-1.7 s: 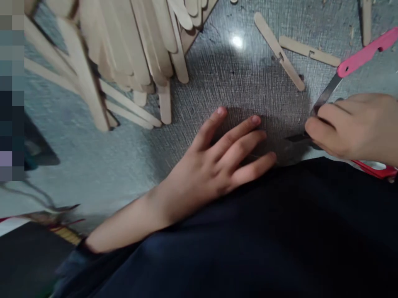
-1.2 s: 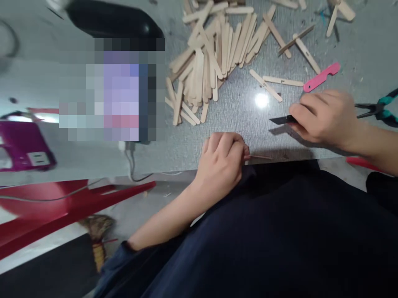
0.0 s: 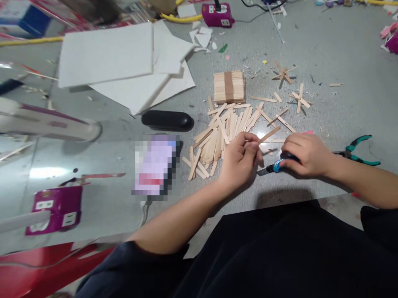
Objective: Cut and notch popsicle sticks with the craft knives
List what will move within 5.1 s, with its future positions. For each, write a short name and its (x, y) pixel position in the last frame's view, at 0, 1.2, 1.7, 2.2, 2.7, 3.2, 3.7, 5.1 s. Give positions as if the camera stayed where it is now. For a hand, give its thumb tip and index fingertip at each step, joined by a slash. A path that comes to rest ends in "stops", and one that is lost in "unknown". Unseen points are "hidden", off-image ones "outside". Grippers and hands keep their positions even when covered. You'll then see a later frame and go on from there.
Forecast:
popsicle stick with a small dark spot: (268, 136) (249, 123) (250, 119) (272, 132) (279, 138) (279, 143) (278, 152) (276, 157)
notched popsicle stick: (274, 141) (269, 140) (266, 138) (274, 140) (279, 143) (280, 148) (278, 155) (277, 158)
left hand: (260, 138)/(257, 145) (243, 126)/(242, 137) (250, 132)/(245, 136) (263, 140)/(263, 142) (270, 145)/(270, 147) (271, 158)/(274, 158) (276, 163)/(276, 163) (278, 165)/(273, 169)
right hand: (277, 162)/(284, 155) (283, 138)/(283, 142) (275, 143)/(280, 143) (287, 134)/(288, 125) (283, 137)/(294, 124) (285, 141)/(291, 131) (283, 143)/(288, 140) (281, 148)/(285, 147)

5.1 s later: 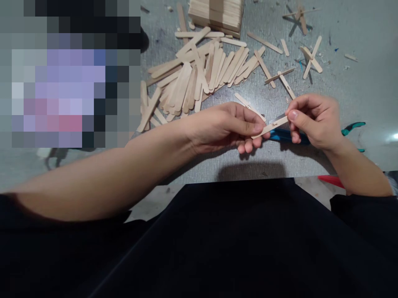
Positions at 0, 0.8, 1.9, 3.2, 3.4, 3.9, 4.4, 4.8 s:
pink folding craft knife: hidden (295, 113) (291, 114) (281, 120) (275, 130) (271, 131) (268, 135) (270, 136)
popsicle stick with a small dark spot: (272, 125) (264, 94) (261, 80) (267, 105) (266, 110) (270, 118) stops
notched popsicle stick: (274, 126) (289, 96) (286, 98) stops
left hand: (273, 134)/(265, 139) (260, 106)/(255, 114) (253, 97)/(252, 101) (267, 121)/(249, 137) (272, 127)/(248, 141) (270, 138)/(241, 148) (275, 141)/(246, 151) (276, 138)/(252, 156)
right hand: (283, 113)/(283, 117) (303, 86)/(300, 91) (290, 119)/(291, 117) (276, 126)/(272, 133) (267, 136)/(263, 138) (268, 138)/(255, 136) (263, 141)/(256, 143) (264, 143)/(257, 143)

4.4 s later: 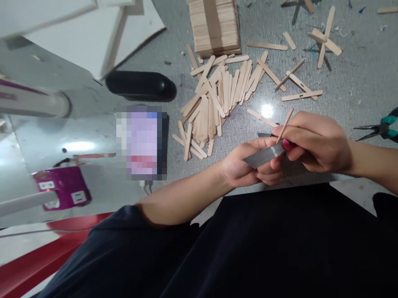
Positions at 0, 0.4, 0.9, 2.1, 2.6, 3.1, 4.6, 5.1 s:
pink folding craft knife: (286, 145) (288, 145) (293, 154) (291, 151) (295, 153) (292, 157) (291, 168) (300, 190)
popsicle stick with a small dark spot: (282, 132) (282, 134) (287, 147) (287, 141) (281, 147) (276, 149) hidden (282, 203)
left hand: (292, 159)/(265, 167) (293, 155)/(272, 171) (305, 162)/(278, 179) (293, 162)/(282, 170) (296, 169)/(272, 189) (293, 187)/(268, 191) (295, 182)/(276, 185) (304, 198)/(266, 188)
right hand: (281, 153)/(276, 152) (281, 157)/(277, 151) (288, 165)/(292, 156) (287, 159)/(289, 151) (290, 160)/(291, 156) (285, 159)/(284, 155) (282, 167)/(286, 154) (290, 191)/(311, 179)

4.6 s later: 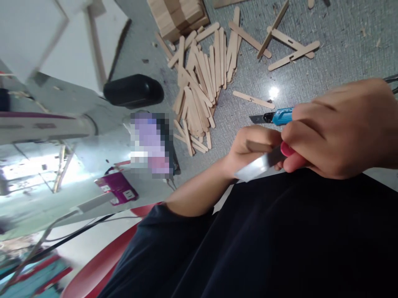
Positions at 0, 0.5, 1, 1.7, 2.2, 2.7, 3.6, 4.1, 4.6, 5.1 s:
pink folding craft knife: (285, 150) (294, 175) (297, 177) (297, 169) (294, 159) (292, 154) (287, 162) (286, 155) (286, 127) (289, 142)
popsicle stick with a small dark spot: hidden (278, 189) (285, 192) (278, 181) (279, 168) (282, 160) (278, 173) (275, 168) (277, 150) (279, 131)
left hand: (290, 165)/(274, 169) (298, 184)/(264, 173) (292, 185)/(278, 184) (287, 180)/(272, 178) (285, 168)/(282, 169) (299, 176)/(277, 168) (288, 183)/(287, 154) (281, 161)/(290, 147) unknown
right hand: (270, 150)/(282, 134) (274, 179)/(312, 159) (297, 180)/(299, 167) (290, 170)/(316, 154) (293, 155)/(316, 143) (287, 155)/(302, 139) (269, 164)/(299, 146) (297, 134)/(305, 147) (283, 138)/(297, 134) (285, 159)/(295, 140)

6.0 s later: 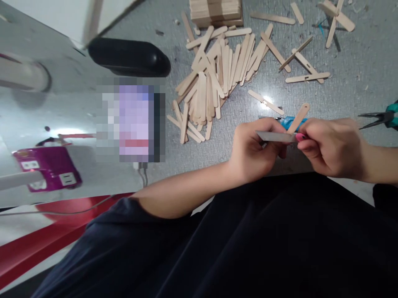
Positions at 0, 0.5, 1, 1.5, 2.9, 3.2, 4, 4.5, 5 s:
pink folding craft knife: (298, 137) (303, 151) (303, 156) (302, 161) (307, 102) (301, 113) (311, 133) (311, 127) (314, 127)
popsicle stick with a small dark spot: (296, 123) (301, 139) (301, 146) (299, 154) (301, 101) (292, 102) (294, 111) (290, 113) (289, 116)
left hand: (303, 142)/(284, 151) (303, 171)/(286, 164) (308, 181)/(284, 164) (307, 175)/(280, 168) (264, 109)/(250, 127) (290, 118)/(282, 129) (290, 114)/(281, 128) (289, 116)/(284, 130) (286, 119)/(282, 134)
right hand: (297, 148)/(304, 146) (298, 160)/(295, 150) (308, 172)/(302, 152) (293, 170)/(296, 154) (315, 107)/(316, 112) (311, 116)/(310, 126) (297, 136)/(290, 127) (298, 116)/(289, 105) (286, 126)/(296, 118)

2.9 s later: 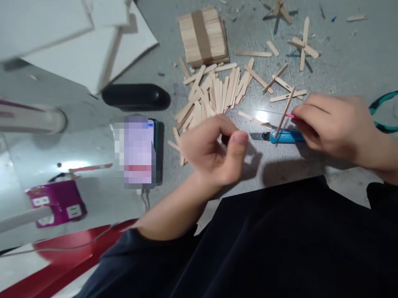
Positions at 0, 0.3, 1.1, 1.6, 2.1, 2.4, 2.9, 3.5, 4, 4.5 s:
pink folding craft knife: (290, 116) (285, 127) (296, 143) (297, 137) (301, 136) (302, 139) (306, 138) (309, 143) (304, 151) (299, 134)
popsicle stick with a small dark spot: (284, 116) (276, 118) (280, 125) (277, 127) (276, 130) (276, 132) (276, 134) (277, 138) (275, 134) (273, 130)
left hand: (247, 130)/(240, 144) (275, 132)/(271, 142) (277, 128)/(271, 140) (275, 129)/(274, 142) (274, 132)/(273, 145) (273, 135)/(273, 147) (273, 136)/(276, 151) (273, 143)/(272, 158) (270, 148)/(272, 160) (269, 134)/(272, 149)
right hand: (297, 120)/(300, 123) (292, 129)/(295, 136) (284, 147)/(277, 140) (284, 129)/(275, 120) (276, 138)/(285, 129) (274, 137)/(289, 132) (278, 133)/(289, 135) (282, 131)/(294, 137) (280, 139)/(292, 145) (274, 137)/(282, 129)

